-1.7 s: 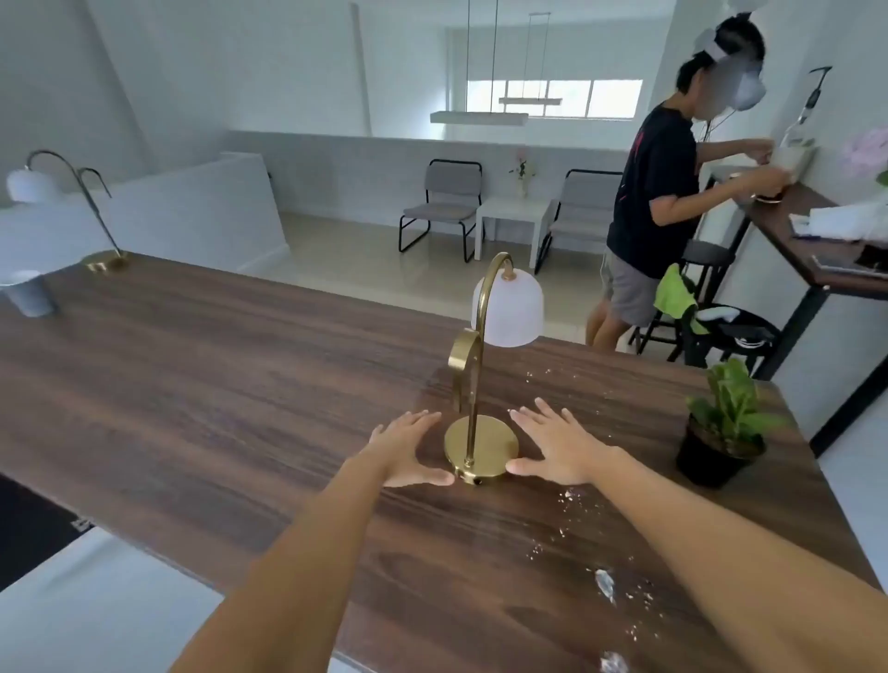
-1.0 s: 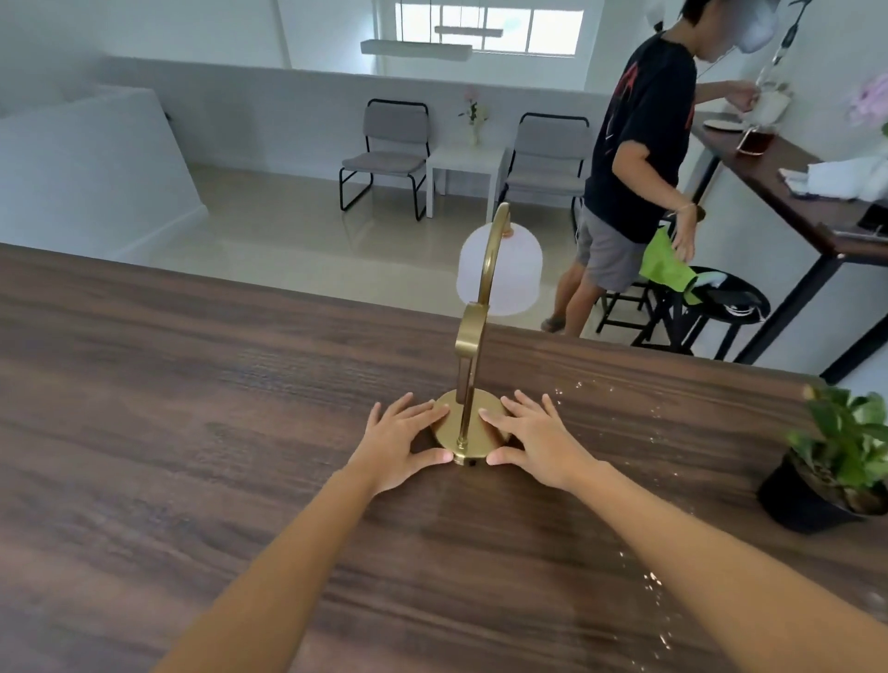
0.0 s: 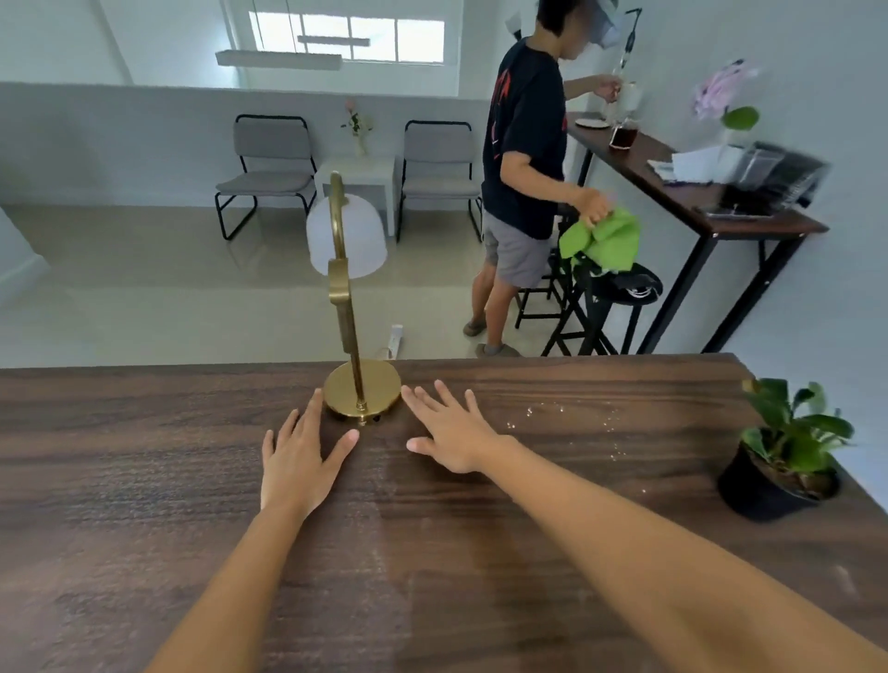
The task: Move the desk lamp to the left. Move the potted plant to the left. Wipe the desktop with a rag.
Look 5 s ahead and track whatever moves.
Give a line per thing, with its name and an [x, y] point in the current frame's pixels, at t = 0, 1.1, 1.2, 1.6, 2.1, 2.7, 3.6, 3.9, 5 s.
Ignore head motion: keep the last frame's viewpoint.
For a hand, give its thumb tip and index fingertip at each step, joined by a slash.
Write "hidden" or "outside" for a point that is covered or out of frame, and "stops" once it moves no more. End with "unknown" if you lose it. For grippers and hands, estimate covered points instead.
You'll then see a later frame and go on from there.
green plant in black pot: [783, 458] [758, 455] [722, 440] [460, 423] [358, 432] stops
yellow rag: hidden outside outside outside outside outside outside outside [761, 656]
left hand: [352, 429]/[314, 390] [770, 487]/[730, 452] [735, 476]/[695, 440] [454, 463]/[432, 431] [339, 470]/[325, 448] outside outside outside outside
right hand: [410, 436]/[406, 384] [813, 483]/[779, 456] [775, 469]/[744, 441] [492, 449]/[480, 425] [389, 460]/[388, 434] outside outside outside/[663, 592] [679, 627]/[693, 556]

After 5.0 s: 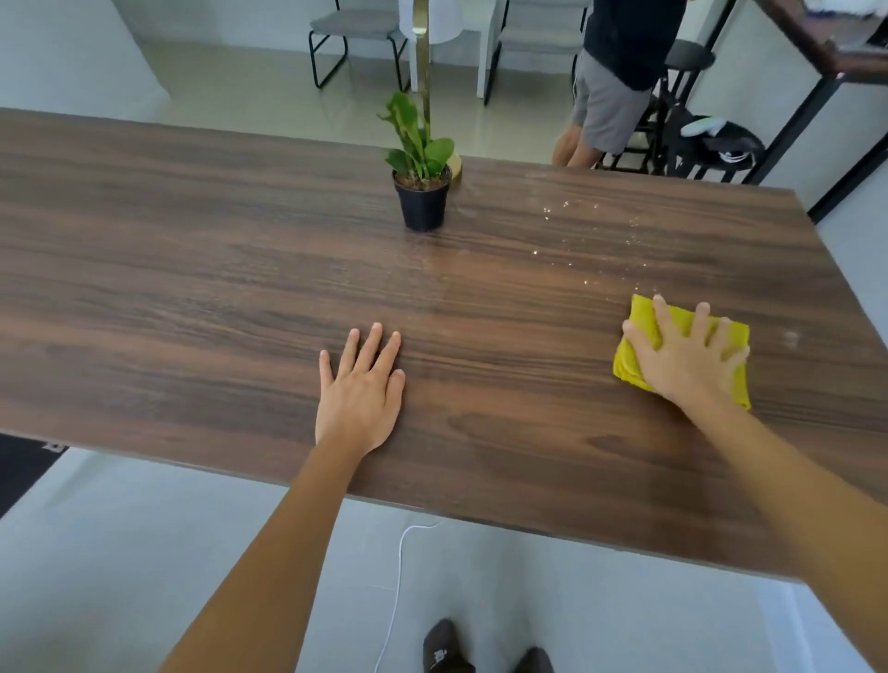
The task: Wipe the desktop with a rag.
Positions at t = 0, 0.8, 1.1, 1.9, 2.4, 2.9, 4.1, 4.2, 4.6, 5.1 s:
yellow rag: [683, 350] [549, 340] [587, 490] outside [884, 524] [683, 336] [680, 227] [679, 257] [693, 222] [681, 222]
left hand: [396, 367]/[393, 329] [391, 367]/[392, 333] [388, 370]/[389, 337] [586, 351]/[554, 315] [588, 352]/[553, 312] [574, 344]/[552, 304] [516, 273]/[475, 249] [516, 273]/[475, 249] [519, 269]/[476, 246] [452, 267]/[430, 245]
right hand: [626, 320]/[660, 297] [497, 320]/[532, 293] [523, 489]/[538, 431] [868, 508]/outside [803, 508]/[802, 449] [630, 322]/[645, 288] [637, 214]/[651, 197] [638, 252]/[634, 227] [651, 202]/[669, 191] [636, 206]/[653, 189]

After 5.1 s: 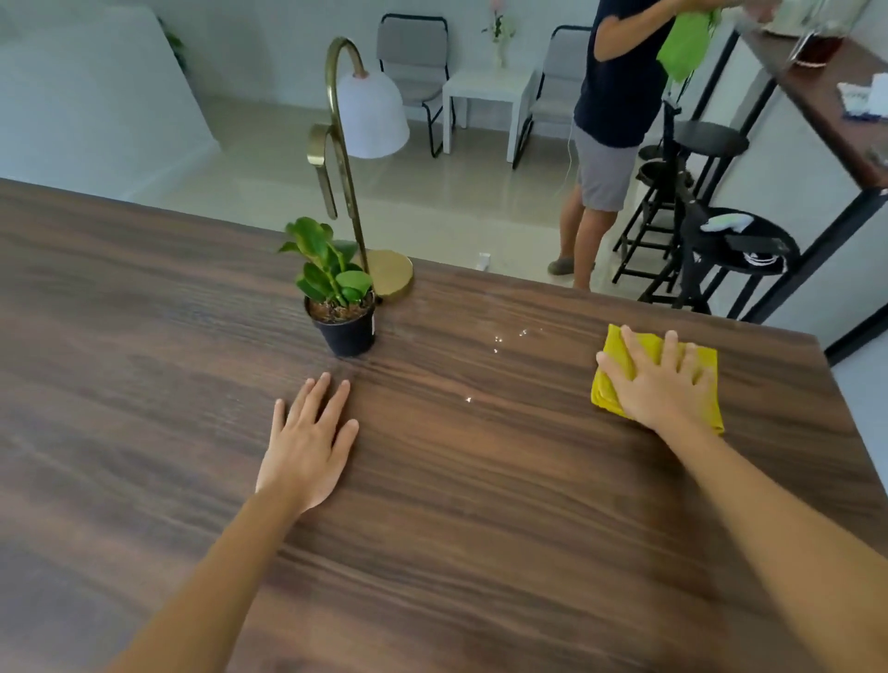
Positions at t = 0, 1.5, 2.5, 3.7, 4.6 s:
yellow rag: [658, 377] [459, 284] [556, 548] [788, 355] [692, 580]
left hand: [354, 418]/[343, 380] [348, 414]/[341, 373] [330, 413]/[332, 381] [507, 375]/[488, 340] [420, 381]/[419, 357]
right hand: [601, 352]/[629, 326] [421, 271]/[435, 256] [503, 559]/[494, 493] [746, 325]/[768, 312] [626, 588]/[615, 511]

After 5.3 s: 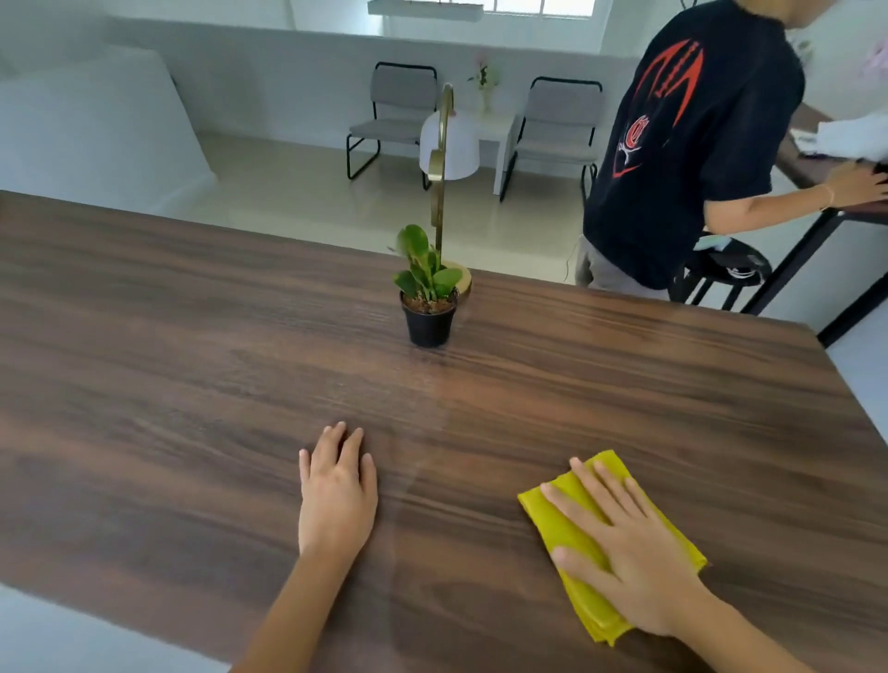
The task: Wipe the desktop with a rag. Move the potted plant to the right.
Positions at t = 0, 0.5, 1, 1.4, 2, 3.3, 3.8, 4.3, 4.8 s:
green plant in black pot: [427, 293] [427, 293] [427, 293] [427, 293] [427, 293] [427, 293] [427, 293] [427, 293] [505, 291]
yellow rag: [609, 544] [488, 418] [607, 450] [674, 597] [678, 623] outside outside stops
left hand: [364, 459]/[357, 438] [358, 457]/[356, 431] [358, 458]/[354, 431] [354, 510]/[355, 476] [346, 517]/[351, 484] [520, 521]/[501, 481] [524, 450]/[507, 417] [410, 312]/[391, 305] [497, 306]/[478, 286]
right hand: [560, 556]/[549, 490] [432, 415]/[445, 377] [550, 439]/[583, 412] [617, 624]/[625, 552] [622, 658]/[630, 583] outside [706, 509]/[694, 454] [460, 312]/[459, 308] [523, 310]/[521, 298]

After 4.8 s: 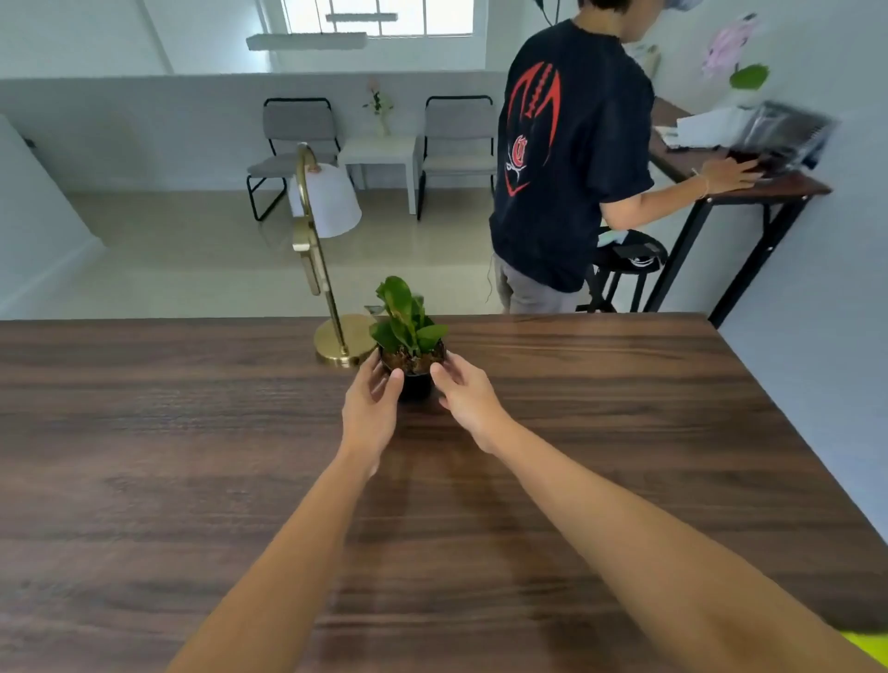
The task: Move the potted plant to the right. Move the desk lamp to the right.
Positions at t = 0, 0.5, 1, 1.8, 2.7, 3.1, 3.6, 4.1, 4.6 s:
brass desk lamp with white shade: [319, 261] [319, 261] [319, 261] [319, 261] [330, 266] [343, 266] [377, 267] [516, 271] [656, 259]
green plant in black pot: [409, 347] [672, 294] [701, 295] [708, 307] stops
left hand: [401, 369]/[379, 347] [675, 309]/[659, 287] [709, 306]/[684, 287] [342, 368]/[325, 357] [357, 354]/[338, 331] [379, 371]/[354, 352] [390, 372]/[377, 343] [499, 368]/[489, 336] [615, 347]/[604, 322]
right hand: [431, 365]/[429, 350] [704, 315]/[691, 304] [743, 308]/[730, 302] [436, 328]/[429, 337] [395, 366]/[390, 345] [400, 341]/[396, 323] [426, 371]/[425, 358] [522, 369]/[526, 341] [637, 352]/[642, 329]

